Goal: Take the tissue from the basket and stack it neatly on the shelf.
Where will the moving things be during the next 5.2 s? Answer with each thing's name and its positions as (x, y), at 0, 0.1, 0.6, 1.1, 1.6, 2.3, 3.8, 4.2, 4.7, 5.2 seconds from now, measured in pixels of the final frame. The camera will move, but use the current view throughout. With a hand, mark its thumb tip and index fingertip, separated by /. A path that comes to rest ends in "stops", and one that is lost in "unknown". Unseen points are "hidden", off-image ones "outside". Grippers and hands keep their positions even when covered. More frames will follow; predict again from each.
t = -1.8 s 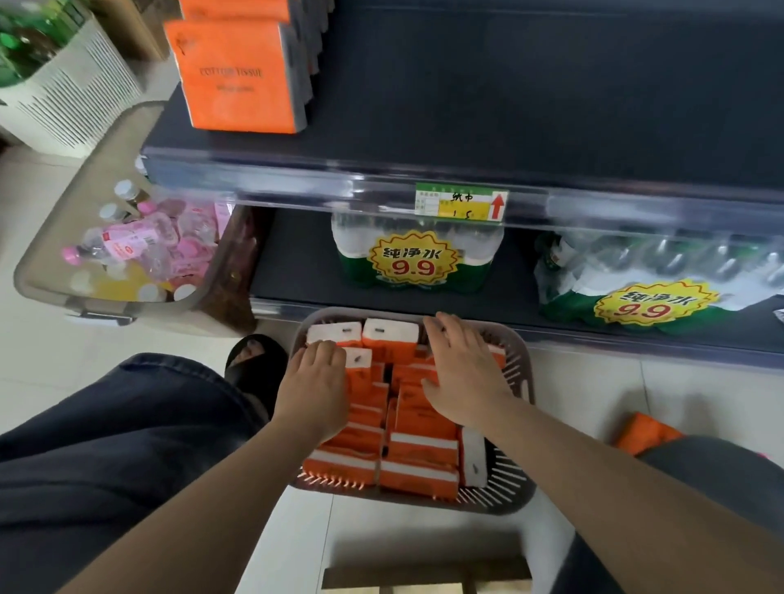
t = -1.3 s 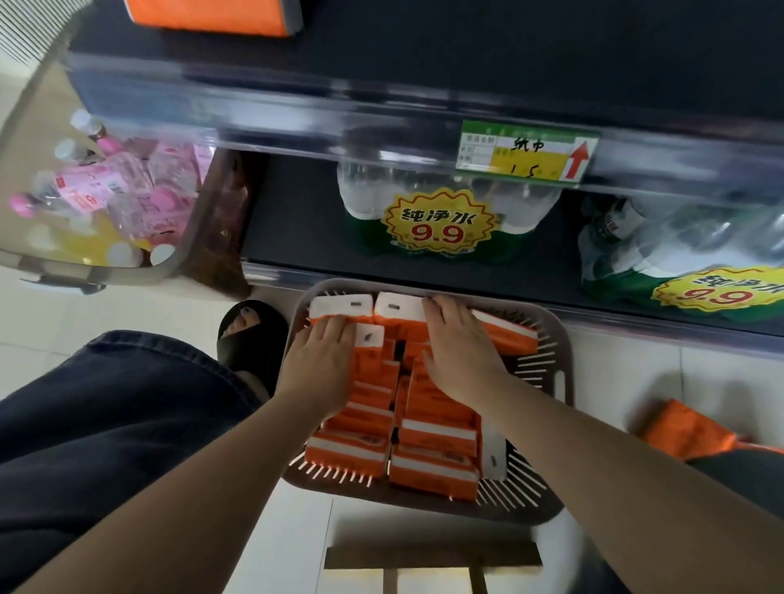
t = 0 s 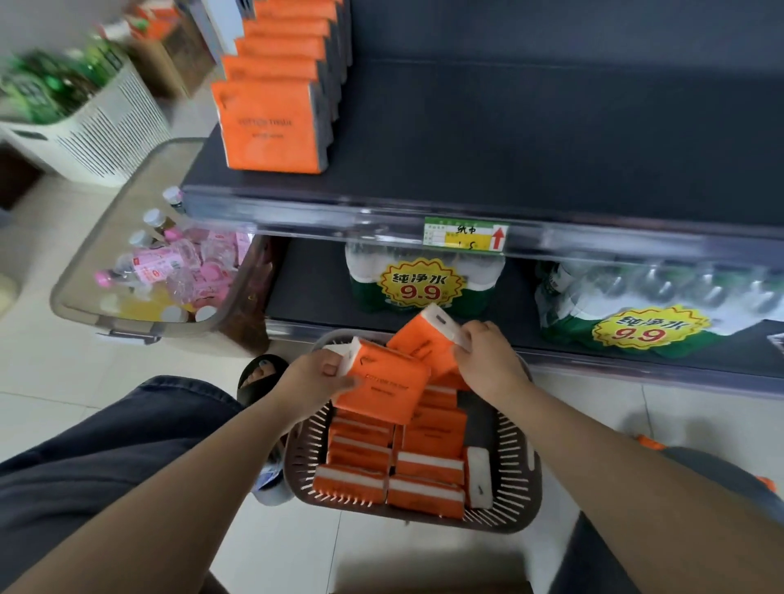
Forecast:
orange tissue pack: (382, 382) (387, 376) (403, 321) (431, 182) (428, 78) (425, 55) stops
orange tissue pack: (429, 345) (432, 333) (433, 267) (474, 108) (466, 0) outside stops
left hand: (359, 378)/(352, 375) (363, 369)/(362, 365) (367, 316)/(366, 325) (374, 145)/(370, 160) (385, 43)/(395, 55) (403, 24)/(396, 14) (402, 18)/(394, 3) (418, 43)/outside (406, 87)/(389, 5) (405, 181)/(389, 98)
right hand: (455, 344)/(460, 334) (459, 339)/(463, 331) (460, 313)/(456, 318) (515, 155)/(493, 150) (464, 51)/(483, 31) (440, 41)/(451, 8) (456, 26)/outside (438, 47)/outside (428, 85)/(450, 4) (434, 168)/(455, 82)

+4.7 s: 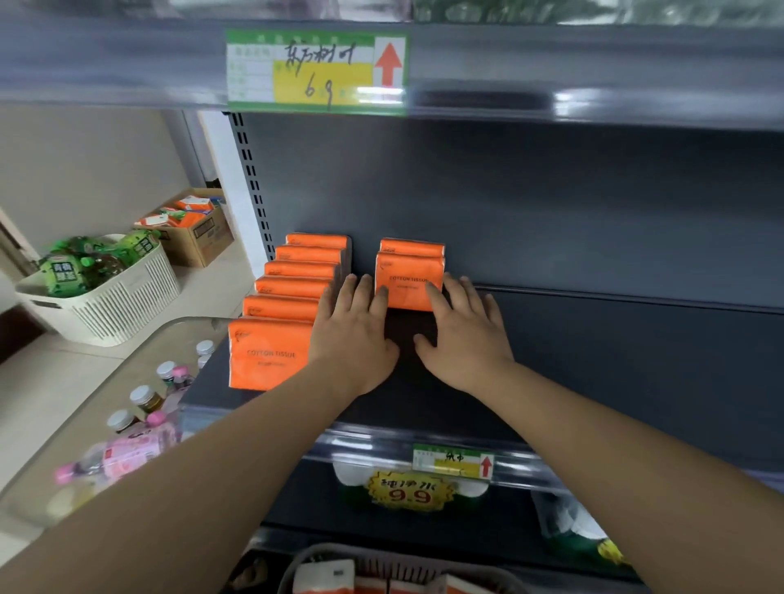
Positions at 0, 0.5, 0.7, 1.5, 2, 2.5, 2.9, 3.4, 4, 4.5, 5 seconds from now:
orange tissue pack: outside outside outside outside outside outside outside outside outside (434, 551) (434, 426)
orange tissue pack: outside outside outside outside outside outside outside outside (471, 571) outside (493, 472)
left hand: (396, 334)/(383, 275) (395, 423)/(382, 351) (384, 462)/(373, 386) outside/(347, 535) outside/(341, 564) outside/(337, 555) outside/(335, 567) outside/(392, 586) (404, 562)/(406, 558) (386, 473)/(388, 472) (380, 380)/(380, 388)
right hand: (414, 331)/(430, 275) (422, 413)/(437, 340) (425, 452)/(439, 375) outside/(456, 545) outside/(478, 579) outside/(474, 587) outside/(477, 588) outside/(473, 579) (459, 563)/(442, 560) (451, 468)/(437, 470) (449, 399)/(464, 379)

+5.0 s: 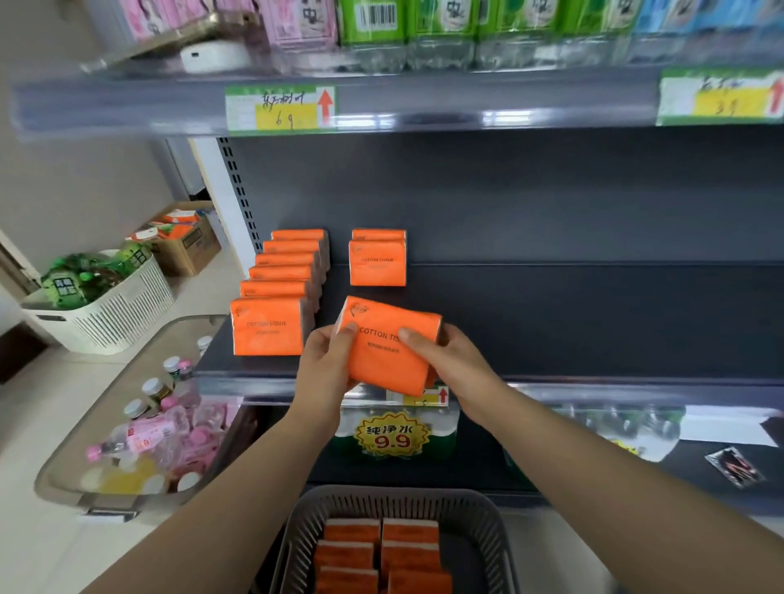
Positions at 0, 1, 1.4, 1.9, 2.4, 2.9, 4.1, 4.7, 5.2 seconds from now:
orange tissue pack: (388, 345) (381, 280) (379, 280) (381, 287) stops
orange tissue pack: (431, 372) (390, 276) (379, 251) (379, 254) stops
left hand: (350, 322)/(352, 330) (365, 267)/(362, 256) (364, 266)/(362, 256) (366, 271)/(362, 256) (365, 279)/(358, 265) (368, 273)/(345, 252) (376, 368)/(362, 311) (367, 494)/(356, 432) outside/(354, 531)
right hand: (399, 328)/(416, 322) (384, 282)/(399, 258) (384, 285)/(390, 256) (381, 279)/(393, 256) (381, 285)/(394, 260) (382, 276)/(396, 235) (400, 366)/(410, 301) (404, 504)/(405, 427) outside/(413, 521)

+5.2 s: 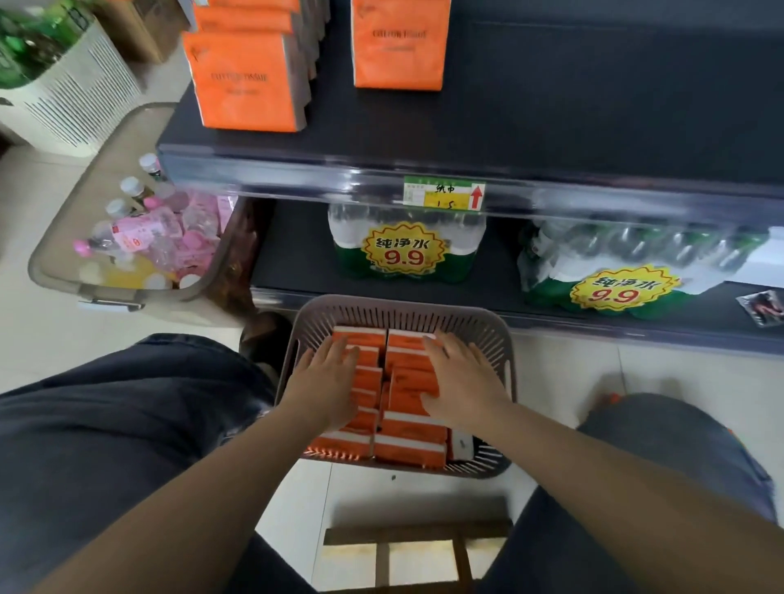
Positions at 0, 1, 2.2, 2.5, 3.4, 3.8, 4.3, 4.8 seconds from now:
orange tissue pack: (409, 452) (406, 450) (409, 390) (388, 370) (386, 178) (396, 89) (405, 68) (400, 82)
orange tissue pack: (338, 446) (347, 441) (343, 376) (346, 330) (328, 115) (316, 45) outside (394, 19)
left hand: (362, 394)/(361, 336) (336, 418)/(334, 419) (331, 361)/(329, 362) (339, 318)/(345, 324) (361, 163)/(322, 117) (368, 67)/(336, 55) (380, 44)/(360, 17) (379, 63)/(364, 21)
right hand: (419, 391)/(421, 331) (414, 458)/(410, 435) (427, 370)/(426, 361) (412, 336)/(408, 332) (425, 112)/(431, 114) (421, 41)/(432, 47) (411, 52)/(441, 18) (402, 72)/(432, 29)

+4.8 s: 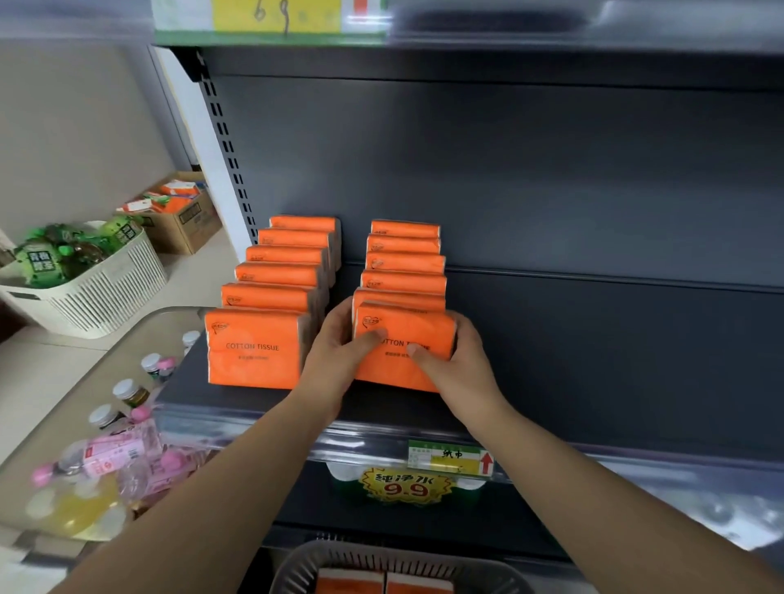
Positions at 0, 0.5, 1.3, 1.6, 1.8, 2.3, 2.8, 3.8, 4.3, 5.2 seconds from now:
left hand: (384, 332)/(372, 299) (383, 344)/(371, 302) (376, 330)/(383, 277) (378, 348)/(379, 273) (382, 380)/(380, 291) (358, 497)/(348, 400) outside/(339, 519) outside outside outside
right hand: (406, 342)/(432, 307) (394, 354)/(416, 315) (431, 324)/(443, 269) (443, 342)/(455, 269) (442, 377)/(460, 287) (427, 506)/(445, 395) outside/(423, 512) outside outside outside

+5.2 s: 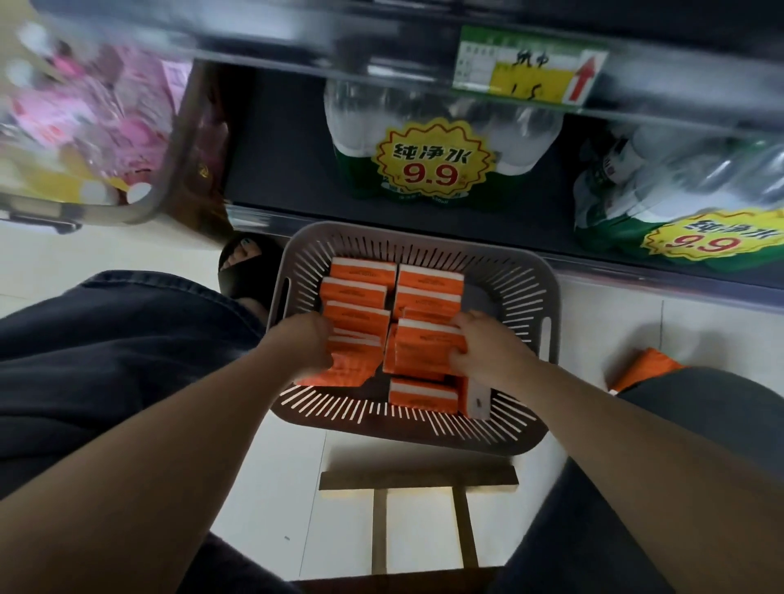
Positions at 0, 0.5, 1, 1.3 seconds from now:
orange tissue pack: (423, 348) (443, 337) (503, 307) (594, 254)
orange tissue pack: (343, 364) (359, 326) (420, 280) (512, 216)
left hand: (326, 350)/(326, 339) (353, 299)/(357, 289) (442, 214)/(437, 215) (611, 209)/(520, 107)
right hand: (442, 352)/(442, 327) (466, 330)/(461, 316) (539, 269)/(524, 244) (646, 197)/(639, 160)

